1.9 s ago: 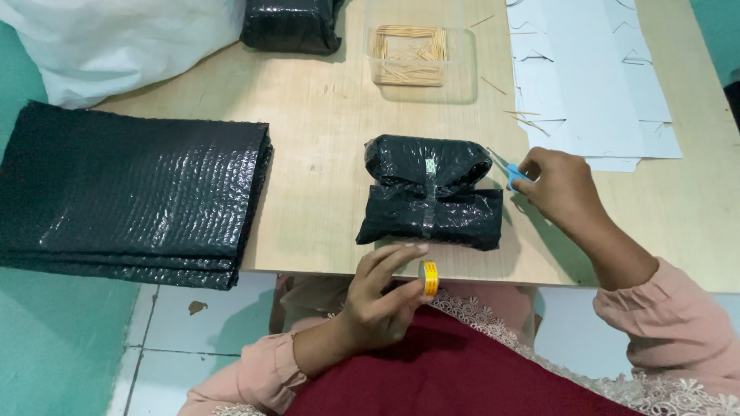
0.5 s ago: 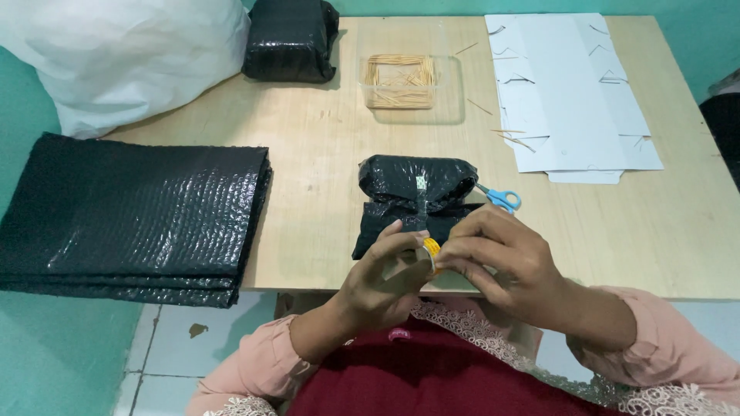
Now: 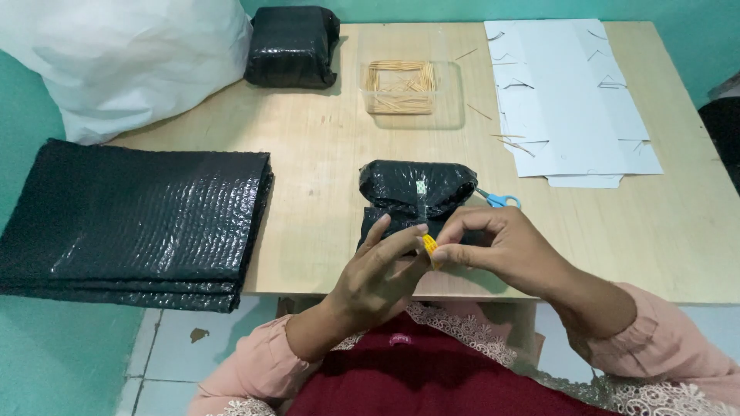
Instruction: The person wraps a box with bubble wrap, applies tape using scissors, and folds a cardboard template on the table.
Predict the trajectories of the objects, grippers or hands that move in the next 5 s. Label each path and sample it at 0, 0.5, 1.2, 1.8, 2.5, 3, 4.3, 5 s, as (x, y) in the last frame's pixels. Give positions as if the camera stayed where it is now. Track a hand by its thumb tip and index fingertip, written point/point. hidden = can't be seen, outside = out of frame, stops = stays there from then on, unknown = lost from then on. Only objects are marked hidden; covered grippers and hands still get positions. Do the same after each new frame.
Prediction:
small yellow tape roll: (428, 247) (465, 114) (468, 123) stops
black bubble-wrapped box: (417, 201) (417, 201) (420, 205) (421, 207) (423, 207) (420, 204) (411, 168) (407, 168)
left hand: (428, 262)/(433, 258) (398, 214)/(408, 189) (417, 200)/(419, 166) (420, 212)/(416, 176) (378, 261)/(417, 201) (391, 244)/(398, 203) (398, 160)/(373, 135) (386, 138)/(359, 146)
right hand: (434, 254)/(431, 252) (468, 121)/(474, 121) (411, 179)/(405, 153) (430, 203)/(424, 169) (460, 285)/(434, 204) (440, 251)/(433, 193) (438, 150)/(444, 129) (426, 137)/(452, 138)

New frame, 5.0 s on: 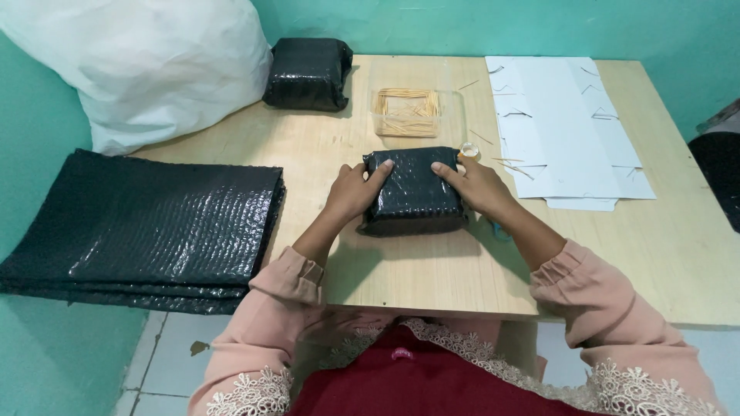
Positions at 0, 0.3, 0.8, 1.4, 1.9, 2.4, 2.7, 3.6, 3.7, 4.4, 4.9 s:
black bubble-wrapped box: (414, 188) (415, 189) (413, 188) (393, 178) (329, 116) (304, 112) (296, 114) (325, 29) (327, 29) (330, 33) (339, 24)
left hand: (394, 160)/(368, 167) (388, 147)/(362, 145) (382, 157)/(366, 155) (356, 140)/(347, 139) (284, 64)/(285, 66) (260, 61)/(275, 80) (254, 62)/(266, 79) outside outside (278, 7)/(292, 17) outside/(292, 8)
right hand: (431, 161)/(455, 163) (434, 162)/(453, 138) (441, 167)/(454, 149) (423, 145)/(428, 129) (367, 84)/(367, 67) (340, 88)/(356, 78) (335, 94)/(353, 86) (362, 6)/(376, 2) (363, 8)/(376, 4) (371, 24)/(372, 17) (383, 14)/(389, 2)

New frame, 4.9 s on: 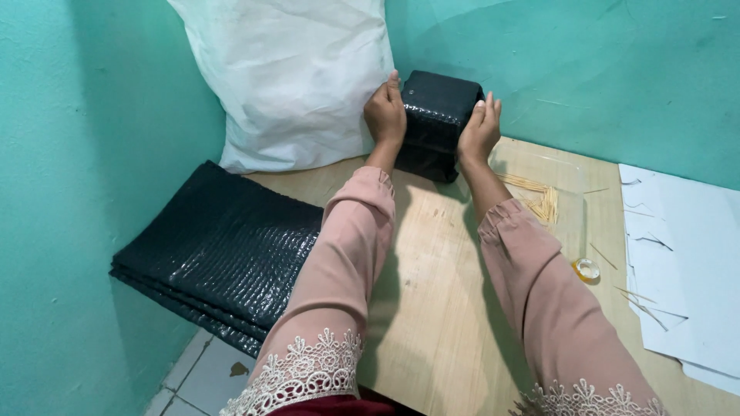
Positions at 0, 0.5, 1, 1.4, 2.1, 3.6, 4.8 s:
black bubble-wrapped box: (439, 109) (471, 89) stops
white cardboard box template: (689, 266) (689, 266) (689, 266) (689, 266) (704, 233) outside outside
left hand: (396, 77)/(401, 84) (440, 83)/(440, 66) (565, 133)/(573, 115) (683, 199)/(691, 184) (697, 320)/(694, 282) (683, 279)/(728, 258) (677, 215)/(682, 200)
right hand: (483, 103)/(491, 92) (495, 106)/(505, 90) (599, 143)/(609, 130) (739, 205)/outside (718, 275)/(734, 266) outside unknown

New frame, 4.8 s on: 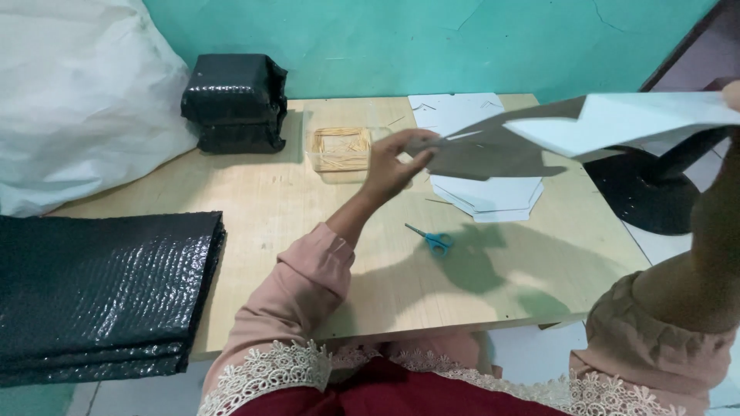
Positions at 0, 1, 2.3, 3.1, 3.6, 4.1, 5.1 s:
blue-handled scissors: (431, 239) hidden hidden (479, 189) (419, 106) (399, 117) (420, 125)
white cardboard box template: (555, 133) (359, 227) (346, 236) (350, 237) (361, 237) stops
left hand: (437, 149)/(437, 137) (288, 190)/(289, 172) (419, 247)/(418, 217) (438, 284)/(432, 239) (409, 155)/(410, 151) (405, 156)/(405, 161) (408, 125)/(406, 126)

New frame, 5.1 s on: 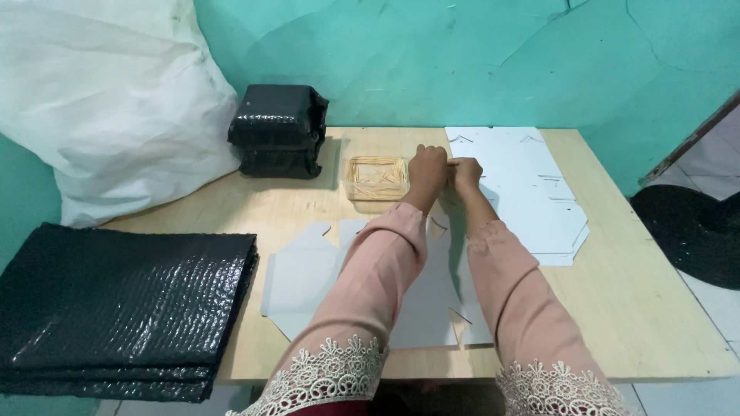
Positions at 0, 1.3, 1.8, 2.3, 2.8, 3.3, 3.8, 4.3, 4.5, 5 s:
blue-handled scissors: (452, 163) (435, 169) stops
white cardboard box template: (387, 285) (368, 266) (368, 270) (374, 274) (374, 270) (375, 266) (373, 266) stops
left hand: (440, 164)/(438, 165) (319, 292)/(325, 259) (364, 330)/(366, 306) (359, 312)/(360, 307) (395, 289)/(398, 271) (401, 277)/(398, 265) (398, 273)/(394, 261) (398, 276)/(394, 262) (400, 281)/(395, 265) (401, 286)/(399, 269)
right hand: (452, 164)/(445, 165) (373, 286)/(373, 252) (376, 289)/(376, 254) (430, 343)/(417, 308) (430, 278)/(422, 279) (438, 278)/(427, 258) (482, 342)/(466, 309) (483, 289)/(475, 284) (467, 276)/(464, 271) (442, 269)/(438, 264)

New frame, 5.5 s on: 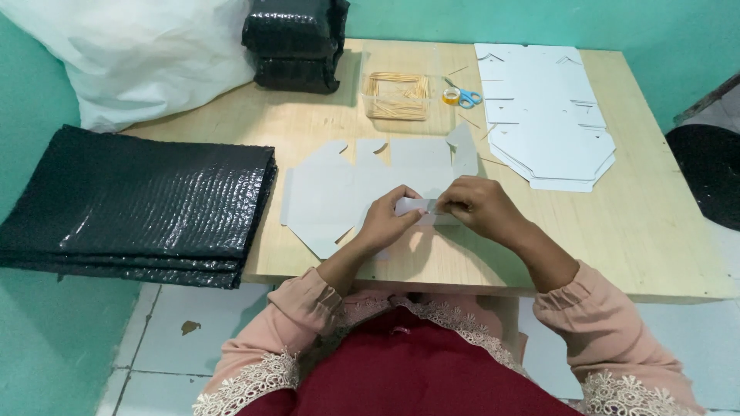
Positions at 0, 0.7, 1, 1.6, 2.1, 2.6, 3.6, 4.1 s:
white cardboard box template: (385, 191) (403, 195) (415, 195) (405, 181) (398, 179) (394, 179) (395, 188) (397, 186)
left hand: (420, 216)/(419, 202) (410, 244)/(420, 237) (368, 199)/(376, 200) (357, 237)/(357, 217) (350, 224)/(347, 221) (337, 237)/(338, 237) (344, 224)/(336, 227) (351, 229)/(362, 216)
right hand: (446, 203)/(440, 201) (508, 211)/(486, 208) (471, 273)/(463, 271) (387, 252)/(383, 212) (405, 230)/(398, 229) (396, 208)/(392, 206) (380, 219)/(379, 219) (376, 218)/(373, 219)

